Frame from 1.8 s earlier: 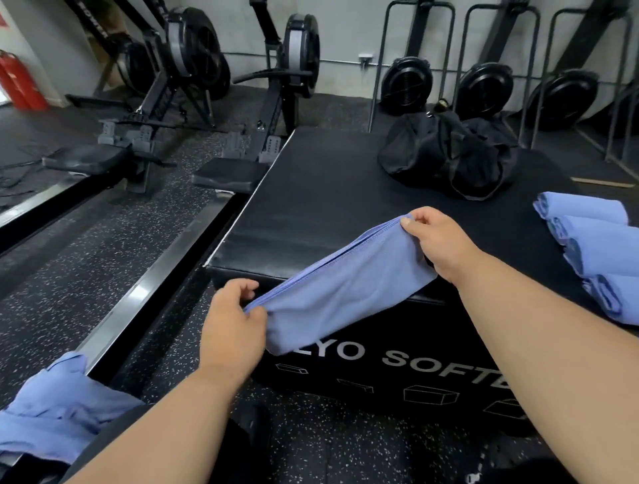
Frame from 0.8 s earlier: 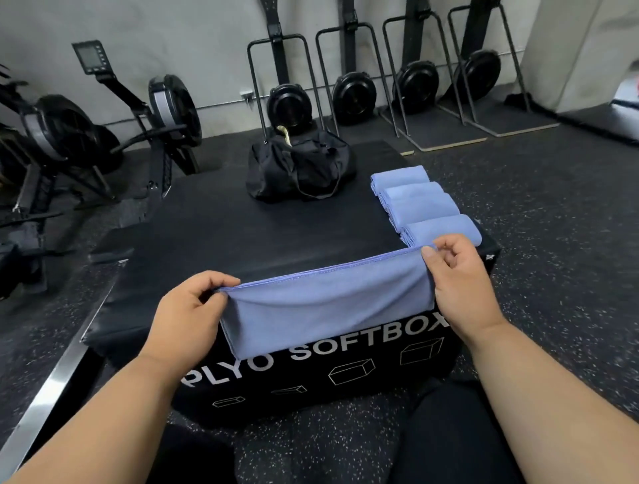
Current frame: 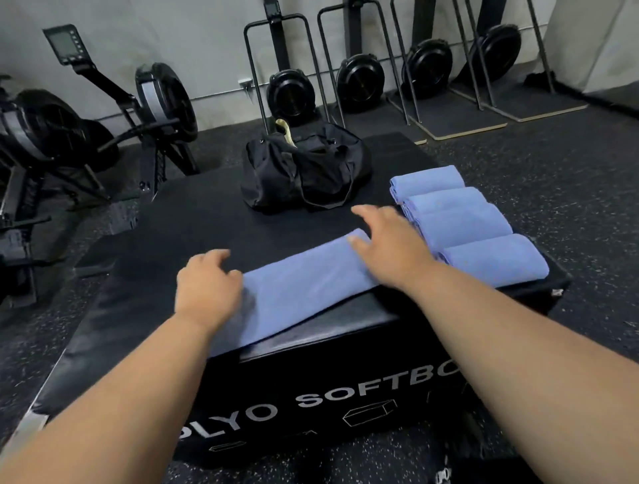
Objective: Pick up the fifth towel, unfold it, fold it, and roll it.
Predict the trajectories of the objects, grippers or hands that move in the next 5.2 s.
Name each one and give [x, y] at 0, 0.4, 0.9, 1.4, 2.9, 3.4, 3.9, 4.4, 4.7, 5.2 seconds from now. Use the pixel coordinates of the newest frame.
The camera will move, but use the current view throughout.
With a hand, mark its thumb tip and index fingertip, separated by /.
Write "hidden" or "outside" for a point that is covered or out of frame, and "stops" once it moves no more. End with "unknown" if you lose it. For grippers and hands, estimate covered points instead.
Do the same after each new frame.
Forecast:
light blue towel: [298, 287] [300, 280] [292, 282] [282, 288] [302, 275] [299, 274] [304, 299] [312, 303] [313, 303] [313, 308]
left hand: [232, 276]/[227, 259] [298, 295]/[277, 267] [277, 301]/[248, 275] [261, 303]/[228, 277] [291, 354]/[275, 318] [282, 347]/[284, 326] [322, 373]/[323, 360] [253, 389]/[282, 342] [228, 380]/[270, 336] [263, 372]/[277, 355]
right hand: [350, 238]/[355, 212] [315, 290]/[317, 257] [313, 276]/[319, 245] [305, 282]/[303, 251] [371, 225]/[362, 222] [321, 290]/[325, 264] [333, 371]/[323, 336] [350, 368]/[339, 349] [355, 382]/[328, 330] [346, 367]/[329, 329]

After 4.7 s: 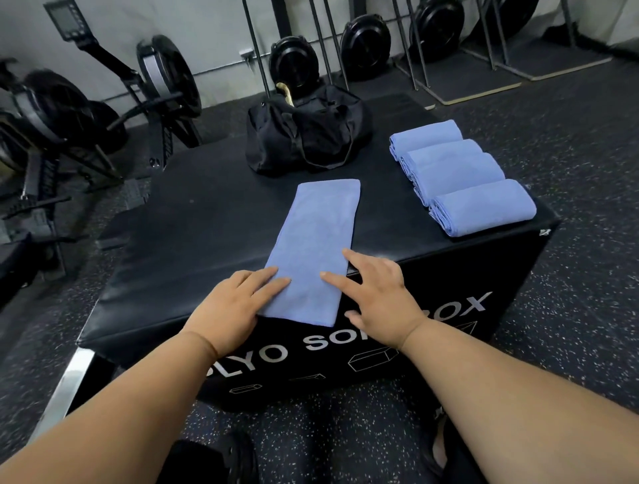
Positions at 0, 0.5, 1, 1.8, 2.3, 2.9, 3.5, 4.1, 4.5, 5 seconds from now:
light blue towel: [315, 250] [314, 252] [321, 256] [328, 242] [325, 241] [324, 239] [324, 240] [316, 242] stops
left hand: [241, 318]/[277, 280] [270, 304]/[283, 293] [282, 317]/[291, 292] [303, 289]/[306, 283] [297, 256]/[295, 271] [292, 255]/[287, 250] [297, 288]/[300, 258] [282, 254]/[280, 275] [279, 250]/[277, 246] [318, 275]/[307, 241]
right hand: [354, 319]/[328, 272] [346, 304]/[329, 270] [354, 301]/[340, 288] [350, 269]/[373, 290] [352, 253]/[361, 260] [358, 244]/[359, 232] [360, 250]/[354, 257] [351, 251]/[346, 246] [348, 236]/[345, 219] [348, 242]/[344, 233]

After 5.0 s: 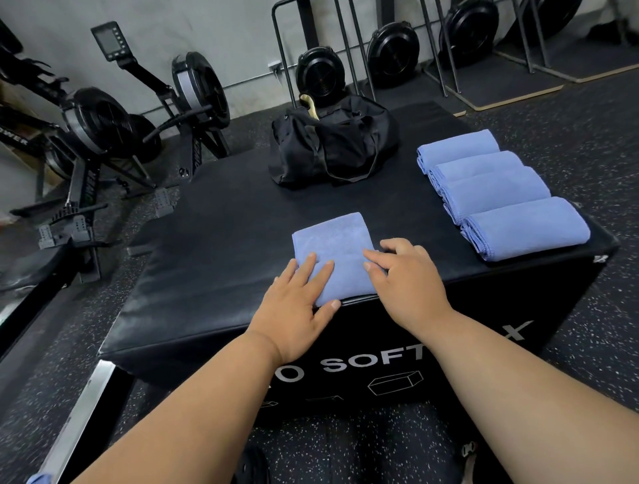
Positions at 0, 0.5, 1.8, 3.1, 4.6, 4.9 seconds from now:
light blue towel: [336, 259] [338, 259] [356, 266] [363, 249] [473, 143] [477, 143]
left hand: [337, 299]/[327, 261] [325, 307]/[322, 262] [344, 263]/[339, 244] [338, 242]/[333, 235] [447, 140]/[443, 146] [450, 135]/[442, 145]
right hand: [371, 263]/[366, 252] [361, 295]/[356, 257] [371, 236]/[371, 228] [399, 237]/[404, 231] [475, 231]/[470, 234] [473, 234]/[468, 238]

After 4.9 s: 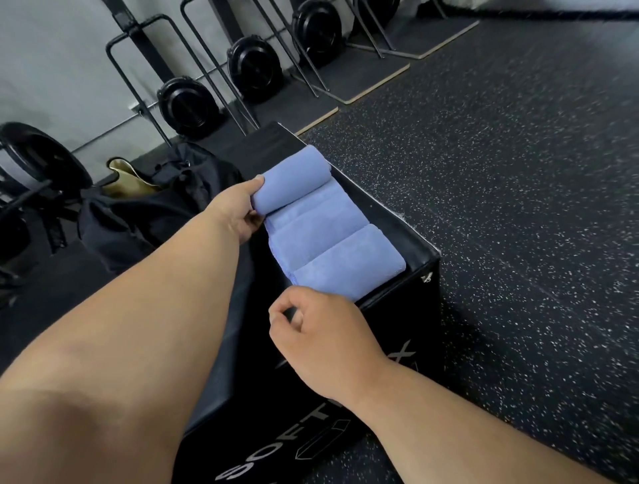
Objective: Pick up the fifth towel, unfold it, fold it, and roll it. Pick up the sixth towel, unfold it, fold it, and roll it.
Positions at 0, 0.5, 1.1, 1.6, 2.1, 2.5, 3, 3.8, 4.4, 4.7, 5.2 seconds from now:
light blue towel: [292, 179] [264, 199] stops
left hand: [265, 176]/[267, 185] [198, 250]/[201, 259] [122, 332]/[143, 333] outside outside outside outside unknown
right hand: [279, 316]/[276, 323] [245, 357]/[243, 363] [126, 353]/[108, 357] outside outside outside outside outside outside outside outside

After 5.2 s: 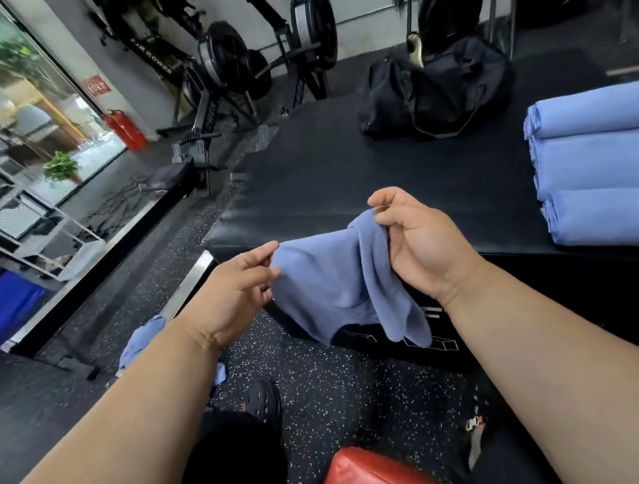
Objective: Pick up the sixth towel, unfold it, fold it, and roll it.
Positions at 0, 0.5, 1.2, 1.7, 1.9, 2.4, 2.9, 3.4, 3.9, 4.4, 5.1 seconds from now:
light blue towel: [344, 281] [314, 279] [290, 291] [279, 311] [304, 302] [325, 290] [331, 280] [304, 306] [279, 277] [286, 264] [278, 266]
left hand: [284, 275]/[285, 247] [242, 252]/[233, 213] [193, 276]/[190, 234] [202, 291]/[196, 268] [224, 296]/[219, 289] [276, 312]/[293, 331] [291, 301]/[293, 304] [226, 261]/[230, 247] [189, 224]/[185, 197] [184, 220]/[182, 189] [175, 215]/[172, 178]
right hand: [378, 222]/[370, 207] [407, 226]/[404, 216] [345, 230]/[320, 232] [344, 243]/[326, 224] [329, 238]/[313, 223] [327, 222]/[305, 201] [344, 219]/[324, 202] [360, 223]/[349, 214] [360, 229]/[355, 214] [371, 217]/[367, 199] [387, 240]/[365, 227]

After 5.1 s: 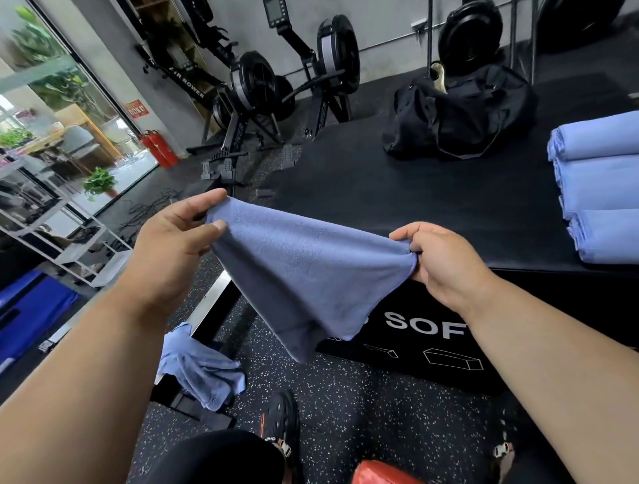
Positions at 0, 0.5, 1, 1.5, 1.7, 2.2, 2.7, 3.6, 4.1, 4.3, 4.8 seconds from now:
light blue towel: [312, 274] [326, 270] [343, 246] [394, 195] [399, 182] [390, 230] [384, 235] [377, 242] [376, 250] [378, 249] [377, 245]
left hand: [225, 225]/[226, 193] [230, 226]/[232, 203] [244, 214]/[242, 184] [292, 171]/[298, 134] [304, 141]/[302, 112] [323, 239]/[324, 238] [333, 277]/[335, 277] [327, 281]/[327, 273] [336, 299]/[336, 294] [337, 302]/[334, 302] [344, 301]/[349, 304]
right hand: [414, 254]/[393, 241] [424, 218]/[418, 203] [446, 192]/[447, 167] [476, 145]/[481, 92] [469, 134]/[481, 76] [449, 210]/[447, 198] [466, 265]/[484, 275] [459, 278]/[475, 297] [453, 265]/[479, 274] [457, 259]/[478, 270] [458, 254]/[472, 265]

